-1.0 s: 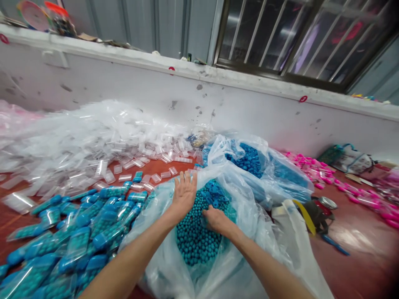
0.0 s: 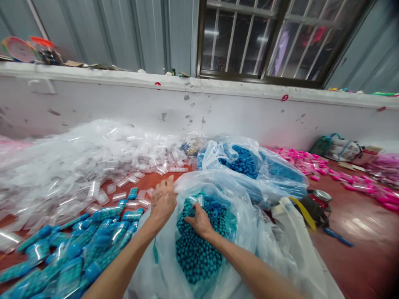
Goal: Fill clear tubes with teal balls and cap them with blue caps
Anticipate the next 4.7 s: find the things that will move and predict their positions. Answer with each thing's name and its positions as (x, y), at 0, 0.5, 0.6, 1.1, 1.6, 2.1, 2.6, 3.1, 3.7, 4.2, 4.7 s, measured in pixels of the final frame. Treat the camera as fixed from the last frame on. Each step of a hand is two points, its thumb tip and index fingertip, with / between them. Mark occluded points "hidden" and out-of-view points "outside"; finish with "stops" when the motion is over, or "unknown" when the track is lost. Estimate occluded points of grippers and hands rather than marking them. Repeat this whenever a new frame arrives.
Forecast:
clear plastic tube: (190, 213) (198, 239) (196, 244) (195, 259) (190, 255) (191, 259) (193, 257) (189, 262) stops
blue cap: hidden hidden hidden hidden hidden hidden hidden hidden (197, 214) (199, 234) (195, 244)
right hand: (187, 219)/(191, 208) (197, 231)/(198, 227) (197, 237)/(198, 232) (201, 259)/(198, 246) (199, 240)/(196, 236) (199, 239)/(192, 238) (198, 237)/(190, 231) (197, 254)/(193, 251) (201, 223)/(196, 222) (199, 235)/(199, 229) (208, 242)/(201, 240)

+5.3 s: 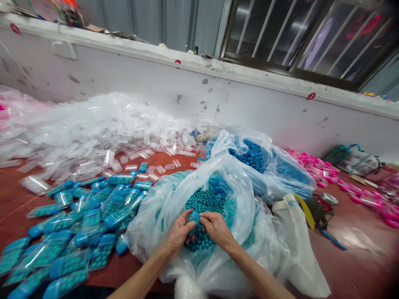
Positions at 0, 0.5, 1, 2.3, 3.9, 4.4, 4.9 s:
clear plastic tube: hidden hidden hidden hidden (187, 228) (201, 218) (214, 210)
left hand: (198, 221)/(195, 211) (199, 221)/(197, 215) (199, 218)/(196, 205) (184, 230)/(193, 222) (189, 236)/(187, 232) unknown
right hand: (201, 218)/(198, 227) (204, 223)/(199, 221) (190, 244)/(194, 207) (183, 208)/(183, 204) (212, 201)/(208, 195) (221, 206)/(214, 199) (218, 201)/(213, 199)

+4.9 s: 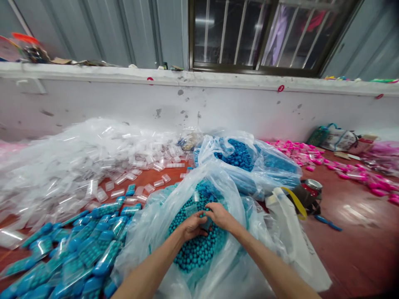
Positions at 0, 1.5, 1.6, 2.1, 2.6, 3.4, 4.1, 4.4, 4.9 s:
clear plastic tube: (205, 222) (191, 249) (187, 249) (188, 254) (186, 244) (183, 247) (185, 246) (185, 245) (186, 243)
blue cap: hidden hidden hidden hidden (209, 192) (193, 224) (187, 235) (188, 232) (188, 231)
left hand: (210, 218)/(209, 216) (193, 241)/(194, 242) (192, 241)/(193, 240) (191, 245)/(194, 245) (188, 237)/(190, 236) (188, 237)/(189, 236) (191, 236)/(190, 230) (190, 234)/(190, 230) (189, 235)/(189, 223)
right hand: (208, 211)/(203, 210) (205, 256)/(203, 250) (209, 255)/(206, 251) (196, 258)/(194, 250) (214, 205)/(210, 205) (195, 227)/(191, 226) (193, 237)/(190, 246) (194, 236)/(188, 236) (186, 248)/(185, 224)

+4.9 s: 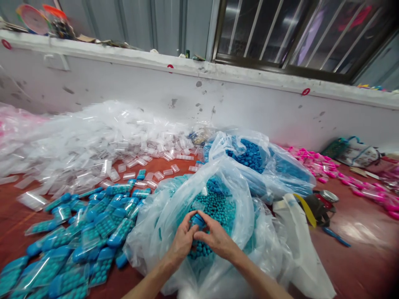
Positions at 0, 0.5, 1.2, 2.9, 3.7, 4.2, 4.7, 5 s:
clear plastic tube: (198, 206) (198, 206) (198, 204) (199, 210) (191, 230) (191, 231) (190, 236) (191, 239)
blue cap: hidden hidden hidden hidden (212, 206) (209, 208) (205, 224) (200, 229)
left hand: (200, 224)/(198, 213) (202, 226)/(200, 221) (142, 207)/(134, 191) unknown
right hand: (196, 236)/(195, 214) (190, 248)/(195, 218) (201, 207)/(201, 202) (200, 201)/(197, 203) (214, 210)/(211, 209) (213, 213)/(207, 209) (210, 230)/(201, 223) (206, 230)/(200, 231)

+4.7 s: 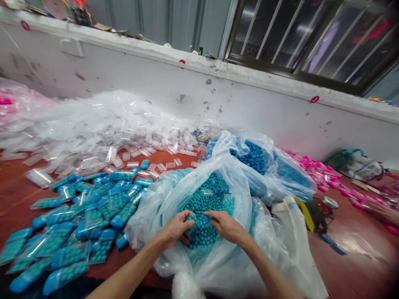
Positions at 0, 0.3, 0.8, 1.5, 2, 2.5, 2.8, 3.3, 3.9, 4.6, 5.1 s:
clear plastic tube: (190, 226) (190, 228) (190, 228) (187, 232) (194, 227) (194, 235) (144, 201) hidden hidden hidden hidden
blue cap: (204, 217) (199, 221) (194, 218) (191, 222) (195, 216) (193, 222) (152, 193) hidden hidden hidden hidden
clear plastic tube: (207, 192) (207, 192) (207, 192) (207, 192) (207, 192) (207, 192) (207, 192) (205, 190) (204, 194) (201, 199) (198, 213)
large plastic bag of teal balls: (202, 223) (202, 223) (202, 223) (202, 223) (202, 223) (202, 223) (202, 223) (201, 216) (202, 215) (201, 222) (201, 222)
left hand: (199, 223)/(196, 222) (198, 224)/(196, 222) (197, 222)/(195, 212) (195, 224)/(195, 219) (198, 222)/(196, 207) (196, 224)/(197, 219) (153, 197)/(151, 186) (190, 191)/(188, 170) (191, 177)/(194, 180) (195, 195)/(196, 185) (206, 212)/(205, 211)
right hand: (209, 222)/(200, 216) (205, 222)/(199, 223) (200, 220)/(199, 227) (203, 230)/(196, 223) (190, 248)/(194, 209) (186, 247)/(190, 217) (202, 209)/(201, 202) (208, 199)/(205, 195) unknown

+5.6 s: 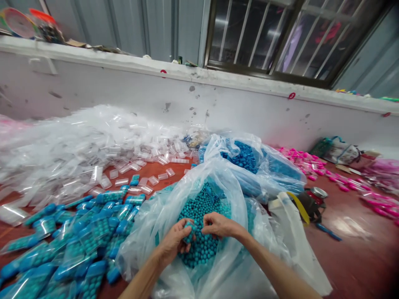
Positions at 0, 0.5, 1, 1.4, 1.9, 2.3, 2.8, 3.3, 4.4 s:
clear plastic tube: (190, 233) (186, 236) (184, 240) (186, 243) (187, 242) (189, 241) (188, 243) (190, 248) (195, 244)
blue cap: hidden (207, 196) (198, 215) (192, 230) (191, 230) (194, 229) (194, 231) (193, 234) (194, 230)
left hand: (195, 226)/(195, 225) (192, 229)/(191, 225) (191, 231)/(190, 226) (194, 236)/(194, 228) (193, 232)/(192, 222) (195, 233)/(195, 220) (193, 235)/(195, 224) (198, 236)/(196, 227) (199, 232)/(198, 226)
right hand: (203, 230)/(204, 231) (210, 203)/(206, 201) (199, 217)/(197, 217) (196, 231)/(197, 240) (198, 234)/(197, 245) (204, 234)/(208, 244) (201, 235)/(202, 247) (202, 239)/(202, 250) (187, 256)/(190, 223)

